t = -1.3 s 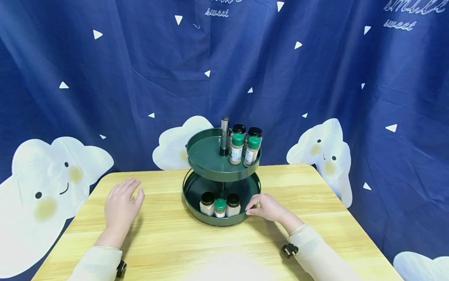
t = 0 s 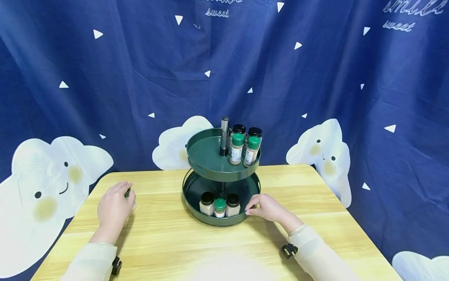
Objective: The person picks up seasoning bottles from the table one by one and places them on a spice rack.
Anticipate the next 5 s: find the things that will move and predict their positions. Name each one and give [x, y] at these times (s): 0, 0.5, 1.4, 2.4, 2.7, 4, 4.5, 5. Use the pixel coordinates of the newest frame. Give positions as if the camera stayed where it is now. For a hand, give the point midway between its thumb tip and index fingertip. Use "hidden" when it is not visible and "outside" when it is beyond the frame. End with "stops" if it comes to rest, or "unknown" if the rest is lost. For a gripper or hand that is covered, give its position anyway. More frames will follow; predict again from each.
small green-capped seasoning bottle: [130, 201] [131, 201] [131, 201] [133, 203] [135, 204] [146, 201] [152, 200] [160, 199]
left hand: [129, 189] [128, 189] [127, 189] [131, 191] [132, 191] [144, 187] [149, 187] [157, 186]

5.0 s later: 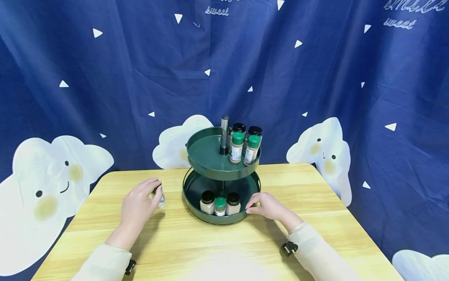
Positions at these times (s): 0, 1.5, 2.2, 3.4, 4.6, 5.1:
small green-capped seasoning bottle: [160, 197] [182, 194] [189, 193] [195, 198] [196, 202] [197, 202]
left hand: [157, 185] [181, 182] [190, 181] [196, 186] [199, 196] [199, 197]

